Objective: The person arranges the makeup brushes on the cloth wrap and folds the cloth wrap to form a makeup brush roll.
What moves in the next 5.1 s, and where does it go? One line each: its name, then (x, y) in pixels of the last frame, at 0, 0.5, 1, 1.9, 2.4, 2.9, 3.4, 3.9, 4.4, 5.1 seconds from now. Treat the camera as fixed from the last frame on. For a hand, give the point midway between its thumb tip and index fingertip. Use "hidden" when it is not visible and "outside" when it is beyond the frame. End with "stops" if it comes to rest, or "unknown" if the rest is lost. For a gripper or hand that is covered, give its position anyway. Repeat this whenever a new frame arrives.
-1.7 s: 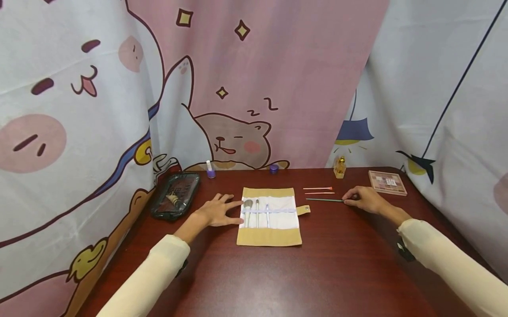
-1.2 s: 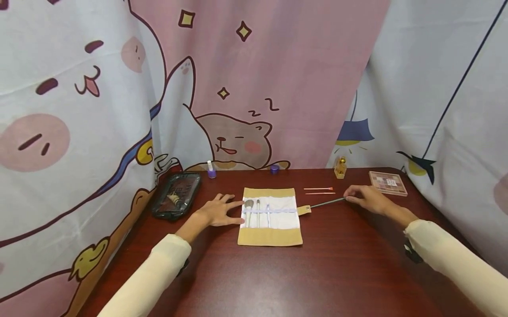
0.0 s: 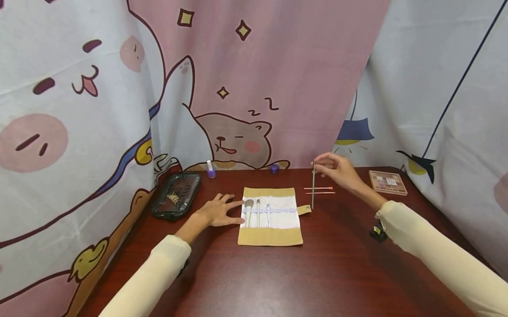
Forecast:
dark green makeup brush: (313, 186) (301, 187) (286, 188) (277, 191) (277, 204) (278, 211) stops
right hand: (321, 165) (304, 165) (289, 166) (281, 173) (281, 183) (282, 195) (282, 202) (285, 204) (298, 196) (325, 190)

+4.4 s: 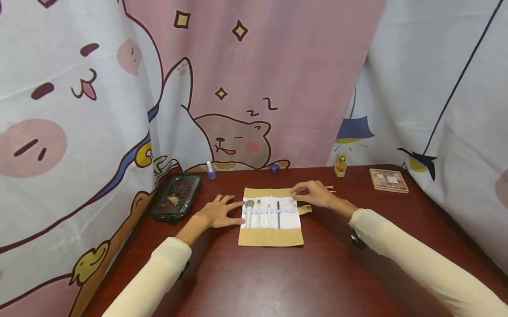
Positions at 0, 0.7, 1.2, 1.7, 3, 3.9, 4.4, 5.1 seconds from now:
pink makeup brush: (332, 192) (332, 192) (332, 192) (317, 192) (320, 184) (310, 187) (292, 189) (283, 193)
right hand: (298, 196) (325, 189) (331, 190) (334, 194) (335, 184) (317, 172) (298, 175) (288, 180)

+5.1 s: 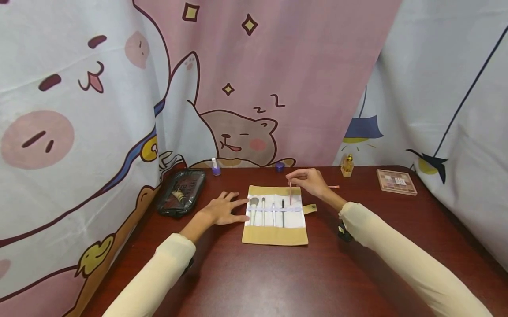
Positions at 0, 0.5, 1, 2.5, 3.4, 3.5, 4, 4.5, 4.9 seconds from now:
pink makeup brush: (290, 192) (290, 198) (292, 209) (293, 217) stops
right hand: (294, 179) (294, 186) (294, 197) (296, 211) (318, 188) (321, 187) (331, 184) (337, 187) (338, 190)

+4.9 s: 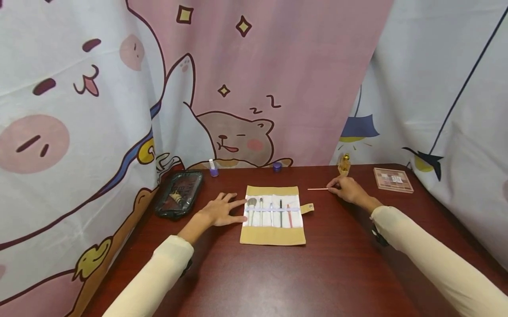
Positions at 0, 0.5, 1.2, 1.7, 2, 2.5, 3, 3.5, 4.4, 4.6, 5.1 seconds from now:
peach makeup brush with orange bristles: (321, 188) (325, 194) (325, 180) (310, 185) (302, 191) (297, 194) (295, 199) (295, 211) (296, 215) stops
right hand: (335, 189) (337, 192) (330, 172) (315, 173) (305, 179) (301, 184) (298, 191) (299, 200) (300, 210) (300, 210) (300, 214)

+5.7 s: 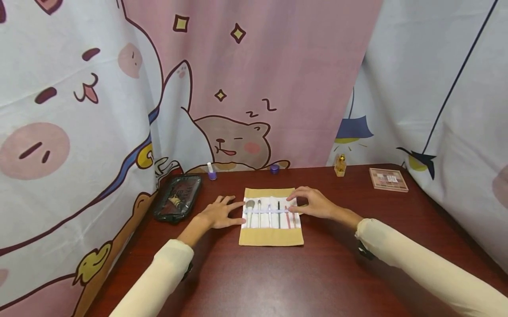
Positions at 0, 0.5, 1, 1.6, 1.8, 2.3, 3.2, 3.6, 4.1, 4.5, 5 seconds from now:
tan and white cloth brush wrap: (271, 217) (273, 213) (274, 210) (280, 212) (281, 212) (282, 214) stops
dark green makeup brush: (279, 215) (281, 209) (282, 203) (281, 202) (281, 204) (280, 206) hidden hidden hidden hidden hidden
pink makeup brush: (287, 217) (288, 206) (290, 201) (285, 197) (283, 198) (283, 199) (284, 209) (285, 213) (286, 213) hidden hidden
peach makeup brush with orange bristles: (294, 217) (293, 203) (294, 197) (286, 193) (283, 195) (282, 196) (282, 205) (285, 208) (286, 209) hidden hidden
left hand: (250, 212) (253, 212) (254, 222) (266, 238) (270, 243) (264, 233) (255, 218) (255, 222) (265, 228) (266, 221) (266, 213)
right hand: (294, 207) (287, 231) (304, 221) (310, 208) (310, 207) (308, 220) (313, 216) (309, 217) (306, 226) (308, 222) (301, 210)

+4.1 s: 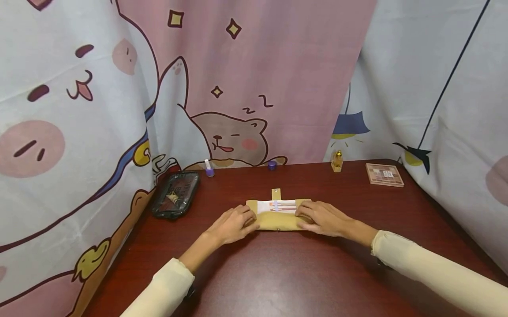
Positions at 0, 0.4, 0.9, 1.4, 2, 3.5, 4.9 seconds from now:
left hand: (262, 224) (263, 217) (264, 209) (270, 202) (280, 198) (284, 207) (284, 205)
right hand: (302, 222) (305, 218) (297, 206) (283, 210) (284, 209) (285, 207) (285, 204)

